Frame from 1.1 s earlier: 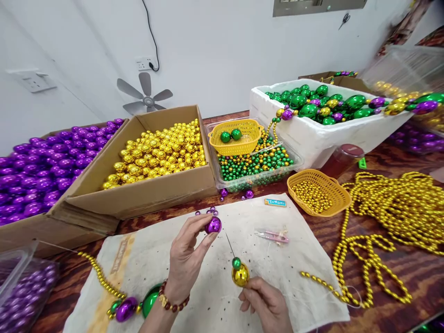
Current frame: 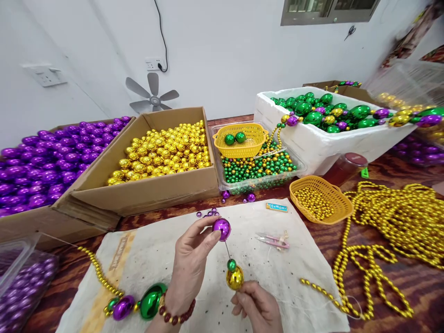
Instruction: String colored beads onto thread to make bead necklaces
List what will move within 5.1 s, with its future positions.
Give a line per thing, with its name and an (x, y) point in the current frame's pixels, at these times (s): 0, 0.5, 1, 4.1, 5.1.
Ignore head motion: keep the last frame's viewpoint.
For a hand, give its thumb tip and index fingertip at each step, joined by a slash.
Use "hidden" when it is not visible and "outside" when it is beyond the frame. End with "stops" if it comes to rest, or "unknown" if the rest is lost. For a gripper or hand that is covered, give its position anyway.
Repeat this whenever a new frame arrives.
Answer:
large purple bead: (221, 229) (227, 240) (215, 233) (217, 238) hidden
left hand: (218, 232)/(216, 218) (226, 246)/(223, 231) (213, 234)/(210, 222) (218, 248)/(215, 230) (247, 167)/(244, 163)

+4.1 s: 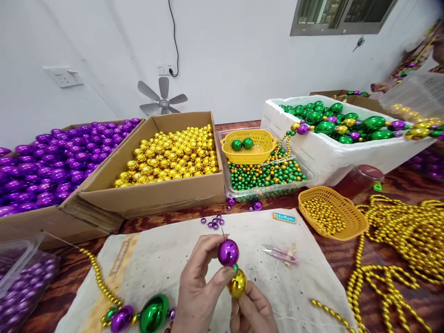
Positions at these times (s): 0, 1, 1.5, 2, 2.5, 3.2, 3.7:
long beading needle: hidden hidden hidden (254, 256) (251, 265) (280, 266) (274, 265)
large gold bead: hidden hidden hidden (266, 279) (256, 277) (247, 294) (239, 308)
small green bead: hidden hidden hidden (257, 262) (249, 259) (249, 277) (249, 292)
large purple bead: (228, 253) hidden hidden (248, 242) (246, 243) (273, 288) (261, 286)
small gold bead: hidden hidden (248, 204) (241, 216) (245, 229) (261, 257) (272, 276)
left hand: (229, 264)/(226, 243) (255, 175)/(252, 169) (245, 203)/(254, 201) (238, 215)/(240, 212) (245, 229)/(247, 219) (283, 272)/(280, 264) (277, 269)/(277, 280)

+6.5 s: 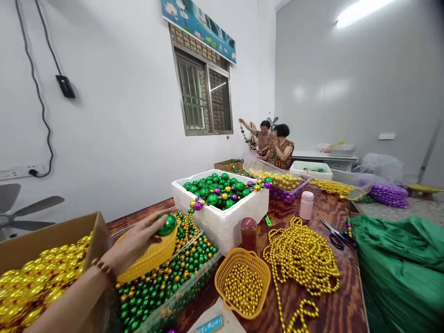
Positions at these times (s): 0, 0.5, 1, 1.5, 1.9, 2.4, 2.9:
large green bead: (166, 224) outside outside outside outside outside outside
left hand: (166, 222)/(171, 216) outside unknown

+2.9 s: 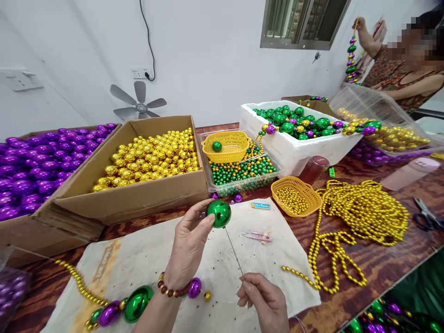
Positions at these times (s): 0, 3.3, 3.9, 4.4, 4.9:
long beading needle: (234, 253) hidden (244, 237) stops
large green bead: (219, 214) hidden (250, 254) stops
left hand: (212, 216)/(211, 202) (237, 171)/(239, 170) (238, 177)/(236, 174) (236, 174)/(234, 171) (217, 202)/(218, 202)

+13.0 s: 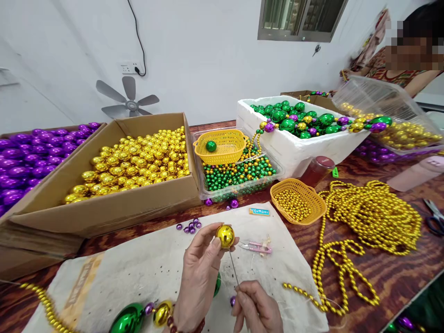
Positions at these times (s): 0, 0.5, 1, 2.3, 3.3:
long beading needle: (233, 266) (234, 264) (235, 262) (248, 243) (241, 261)
large gold bead: (225, 237) (228, 245) (234, 250) (253, 261) (249, 278)
left hand: (219, 239)/(220, 225) (220, 250)/(220, 233) (228, 252)/(229, 237) (229, 208)/(232, 206) (224, 223)/(227, 219)

